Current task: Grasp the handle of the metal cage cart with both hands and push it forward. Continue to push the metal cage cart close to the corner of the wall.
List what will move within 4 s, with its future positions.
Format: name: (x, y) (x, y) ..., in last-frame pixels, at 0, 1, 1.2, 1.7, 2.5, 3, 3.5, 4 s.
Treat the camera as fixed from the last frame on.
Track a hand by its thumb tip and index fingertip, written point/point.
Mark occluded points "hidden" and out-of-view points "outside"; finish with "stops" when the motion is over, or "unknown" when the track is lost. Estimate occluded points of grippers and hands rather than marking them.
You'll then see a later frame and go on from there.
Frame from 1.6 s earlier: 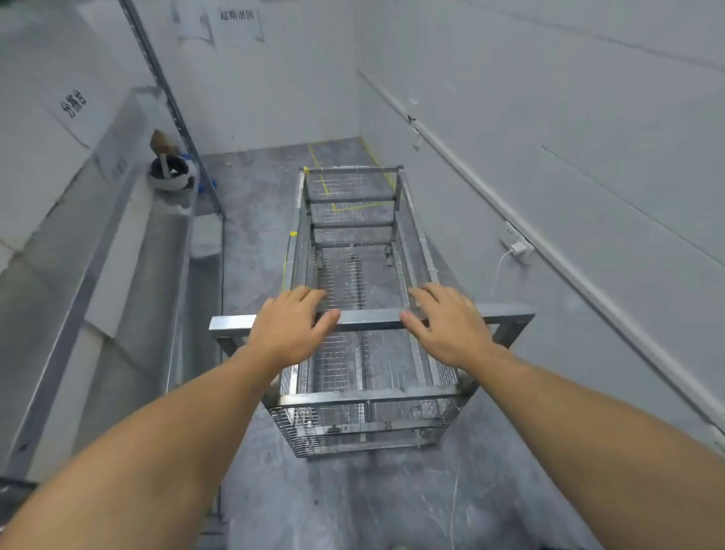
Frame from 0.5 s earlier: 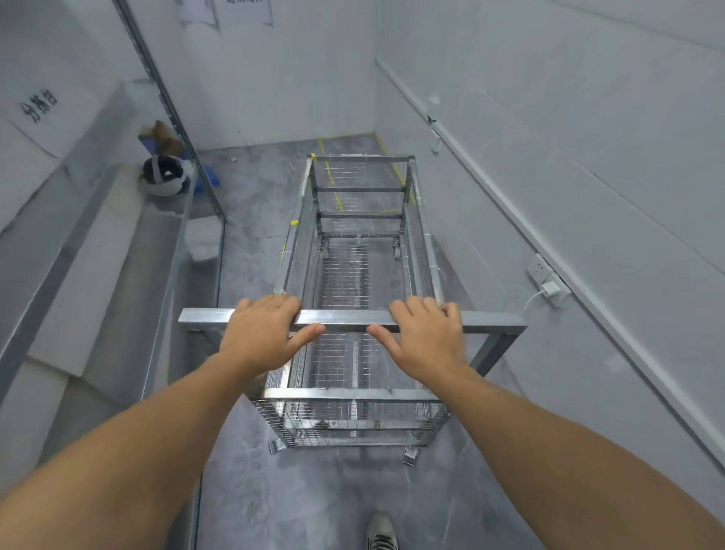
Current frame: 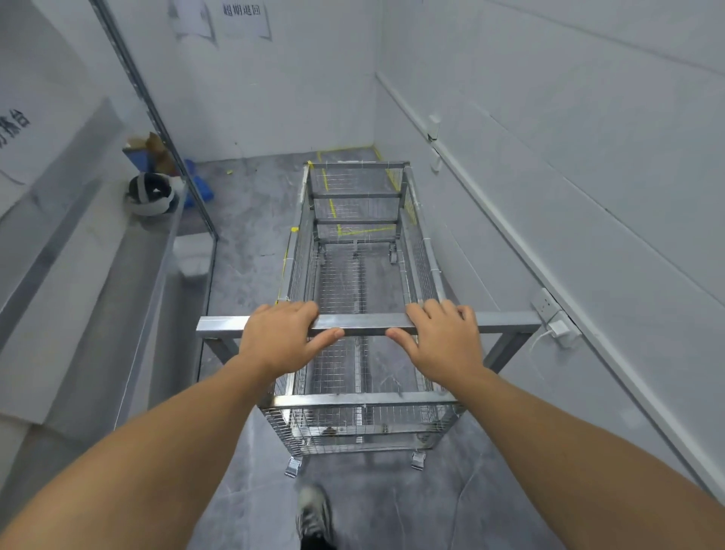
metal cage cart: (360, 308) (339, 166) (343, 150) (353, 118) (349, 85) (348, 74) (352, 64) (349, 59)
left hand: (341, 328)/(310, 326) (323, 171)/(307, 175) (328, 153)/(312, 158) (338, 121)/(324, 124) (341, 85)/(329, 91) (341, 74)/(329, 79) (341, 65)/(330, 70) (340, 60)/(328, 64)
right hand: (392, 325)/(415, 320) (356, 174)/(373, 179) (358, 157)/(373, 161) (364, 123)/(377, 129) (362, 87)/(373, 95) (360, 77)/(370, 83) (360, 68)/(369, 73) (357, 63)/(366, 67)

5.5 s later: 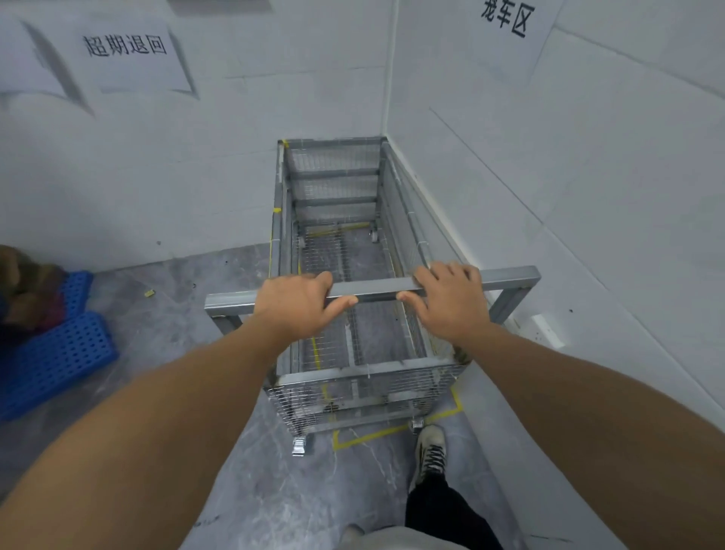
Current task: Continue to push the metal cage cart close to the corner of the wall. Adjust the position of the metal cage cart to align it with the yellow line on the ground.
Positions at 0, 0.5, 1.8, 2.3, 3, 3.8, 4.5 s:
metal cage cart: (351, 284) (360, 282) (366, 281) (333, 283) (328, 282) (321, 281) (328, 278)
left hand: (354, 295)/(319, 293) (354, 296)/(318, 295) (344, 298)/(317, 295) (298, 303)/(270, 296) stops
right hand: (403, 289)/(422, 284) (401, 289)/(422, 285) (401, 290)/(422, 285) (353, 294)/(377, 288) (345, 295)/(370, 288) stops

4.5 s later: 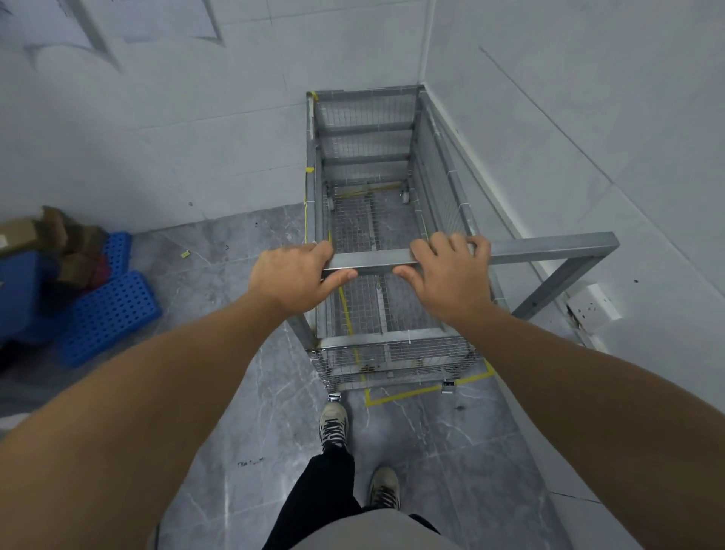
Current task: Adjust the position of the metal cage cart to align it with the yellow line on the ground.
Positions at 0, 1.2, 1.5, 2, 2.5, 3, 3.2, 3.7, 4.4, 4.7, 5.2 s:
metal cage cart: (382, 245) (393, 248) (397, 248) (433, 246) (447, 240) (475, 230) (478, 231) (487, 223) (490, 224) (503, 225) (512, 220)
left hand: (353, 271)/(320, 262) (354, 269)/(324, 265) (355, 271)/(330, 263) (365, 267)/(338, 262) (411, 260)/(379, 256) (449, 246)/(418, 246) (440, 251)/(408, 251) (459, 243)/(426, 241) (492, 233)/(461, 234) (492, 238)/(461, 240) (492, 237)/(450, 236)
right hand: (399, 262)/(426, 254) (408, 266)/(423, 250) (438, 263)/(462, 253) (452, 261)/(470, 253) (495, 247)/(509, 241) (530, 230)/(538, 224) (524, 235)/(531, 225) (541, 223)/(544, 216) (539, 224)/(541, 216) (547, 226)/(547, 217) (548, 224)/(553, 214)

